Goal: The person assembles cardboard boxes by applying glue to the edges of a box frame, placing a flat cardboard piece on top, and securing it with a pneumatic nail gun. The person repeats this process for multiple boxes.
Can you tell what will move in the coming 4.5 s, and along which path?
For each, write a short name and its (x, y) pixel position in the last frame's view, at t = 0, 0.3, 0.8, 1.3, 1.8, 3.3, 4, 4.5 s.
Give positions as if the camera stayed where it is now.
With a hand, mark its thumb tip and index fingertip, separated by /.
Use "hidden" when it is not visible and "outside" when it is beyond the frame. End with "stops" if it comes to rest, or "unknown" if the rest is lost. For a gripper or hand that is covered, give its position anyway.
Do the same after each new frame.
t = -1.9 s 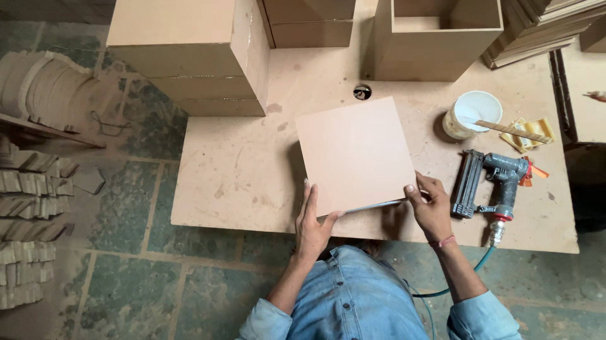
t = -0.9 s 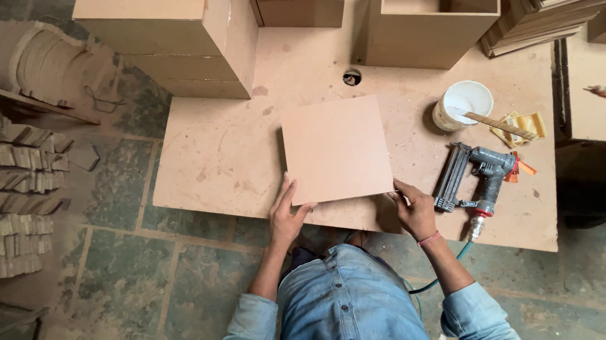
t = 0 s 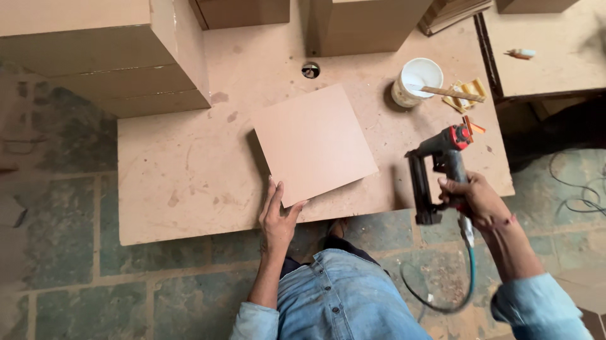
flat square cardboard panel: (313, 144) (310, 145) (306, 144) (307, 143) (312, 139) (321, 142) (328, 140) (326, 138)
square cardboard box frame: (261, 159) (258, 157) (256, 155) (256, 153) (263, 147) (279, 179) (280, 148) (278, 142)
pneumatic nail gun: (440, 170) (397, 195) (380, 198) (366, 206) (339, 213) (361, 219) (405, 209) (392, 204)
left hand: (303, 203)/(281, 184) (302, 202)/(278, 183) (300, 201)/(277, 183) (299, 200)/(278, 182) (295, 201)/(284, 182) (279, 142)/(272, 112) (300, 194)/(291, 178) (300, 193)/(292, 177)
right hand: (439, 183)/(440, 180) (410, 216)/(409, 194) (398, 217)/(398, 196) (390, 225)/(388, 201) (372, 228)/(374, 214) (375, 221)/(382, 219) (408, 228)/(410, 217) (402, 226)/(406, 220)

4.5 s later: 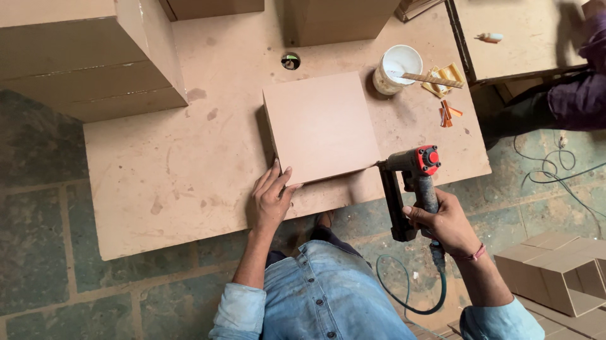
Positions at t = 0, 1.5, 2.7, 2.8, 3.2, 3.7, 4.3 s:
pneumatic nail gun: (411, 189) (336, 205) (405, 190) (403, 190) (403, 188) (368, 196) (336, 204)
left hand: (298, 186)/(289, 170) (291, 187)/(297, 170) (296, 190)/(282, 175) (295, 190)/(281, 175) (295, 188)/(282, 173) (293, 189)/(284, 173) (285, 189)/(290, 172)
right hand: (405, 210)/(408, 203) (335, 232)/(334, 208) (401, 212)/(399, 193) (399, 212)/(397, 194) (397, 211)/(396, 194) (367, 223)/(364, 198) (336, 231)/(333, 207)

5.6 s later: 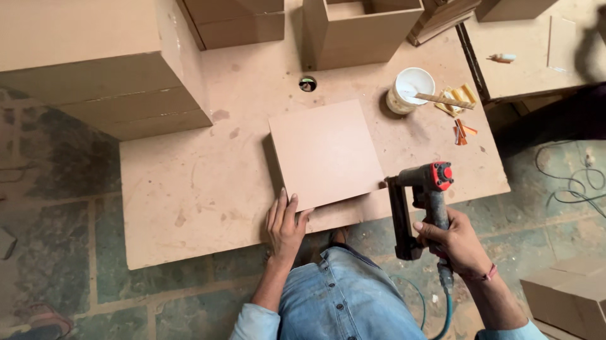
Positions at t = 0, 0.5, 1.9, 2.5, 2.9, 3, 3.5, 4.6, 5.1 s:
flat square cardboard panel: (327, 154) (327, 153) (322, 153) (327, 152) (332, 153) (333, 156) (339, 187) outside outside
square cardboard box frame: (277, 161) (279, 159) (280, 152) (279, 159) (283, 171) (284, 176) (299, 226) (107, 51) (73, 28)
pneumatic nail gun: (420, 206) (415, 211) (340, 224) (440, 183) (431, 162) (427, 154) (420, 142) stops
left hand: (310, 210)/(294, 197) (311, 209)/(297, 195) (300, 204)/(305, 189) (283, 191)/(275, 175) (295, 159)/(276, 147) (296, 168)/(277, 155) (314, 218)/(286, 212) outside/(22, 42) outside
right hand: (417, 226)/(416, 211) (412, 235)/(412, 219) (347, 248)/(345, 225) (440, 187)/(438, 183) (436, 167)/(431, 166) (433, 158)/(428, 160) (368, 154)/(351, 147) outside outside

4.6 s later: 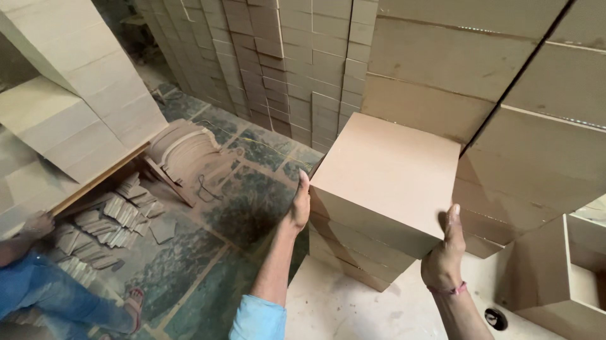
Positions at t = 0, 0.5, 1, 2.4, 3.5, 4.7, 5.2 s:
flat square cardboard panel: (390, 172) (393, 160) stops
square cardboard box frame: (369, 225) (389, 214) stops
square cardboard box frame: (580, 269) (580, 269) outside outside outside outside outside
square cardboard box frame: (535, 302) (535, 302) (535, 302) (592, 307) outside stops
left hand: (300, 175)/(310, 167) (278, 181)/(297, 168) unknown
right hand: (459, 211)/(443, 204) (494, 237)/(498, 217) (594, 335)/(600, 321) (564, 331)/(566, 324) outside outside outside

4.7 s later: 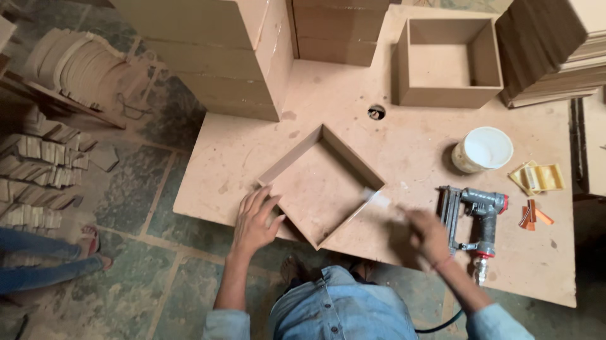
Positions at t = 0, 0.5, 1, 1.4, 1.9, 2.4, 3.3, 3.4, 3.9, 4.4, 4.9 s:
square cardboard box frame: (322, 186) (337, 181) (334, 183) (349, 179) (342, 190) (345, 189) (370, 185) (370, 185) (355, 186) (359, 186) (376, 177)
wooden glue stick: (390, 205) (381, 235) (385, 231) (334, 246) (330, 263) (323, 260) (390, 245) (338, 252) (503, 166) (539, 165) (539, 165)
flat square cardboard panel: outside outside outside outside outside outside outside outside outside outside (602, 25)
left hand: (282, 216)/(278, 196) (335, 228)/(325, 210) (281, 195)/(289, 178) (315, 215)/(318, 168) (309, 207)/(309, 183) (297, 204)/(313, 167) (292, 208)/(289, 193) (296, 209)/(292, 194) (312, 209)/(305, 189) (316, 192)/(303, 176) (345, 184)/(340, 169)
right hand: (413, 234)/(399, 213) (396, 261)/(388, 240) (385, 264)/(384, 246) (352, 270)/(350, 251) (362, 282)/(357, 264) (351, 282)/(346, 261) (391, 280)/(395, 260) (363, 288)/(362, 261) (504, 182)/(500, 173) (568, 39)/outside (570, 71)/(579, 53)

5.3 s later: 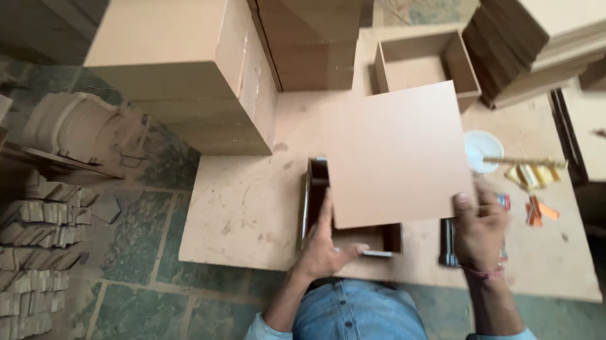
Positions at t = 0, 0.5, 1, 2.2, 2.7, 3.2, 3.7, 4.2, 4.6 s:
pneumatic nail gun: (453, 241) (453, 241) (453, 241) (471, 222) (424, 283) (408, 285) (365, 275) (325, 269) (331, 274)
square cardboard box frame: (346, 231) (342, 254) (344, 249) (348, 249) (294, 192) (292, 191) (296, 185) stops
flat square cardboard panel: (396, 156) (344, 205) (345, 202) (348, 199) (339, 200) (332, 200) (331, 197) (328, 196) (325, 195)
left hand: (362, 245)/(329, 190) (314, 248)/(296, 215) (314, 242)/(302, 214) (314, 244)/(304, 220) (313, 243)/(303, 219) (314, 243)/(302, 219) (305, 238)/(303, 220) stops
right hand: (460, 191)/(464, 174) (385, 245)/(399, 220) (385, 241)/(402, 219) (473, 236)/(478, 233) (426, 305)/(429, 286) (404, 307)/(411, 287) (364, 299)/(371, 276) (329, 294)/(335, 270) (338, 300)/(343, 277)

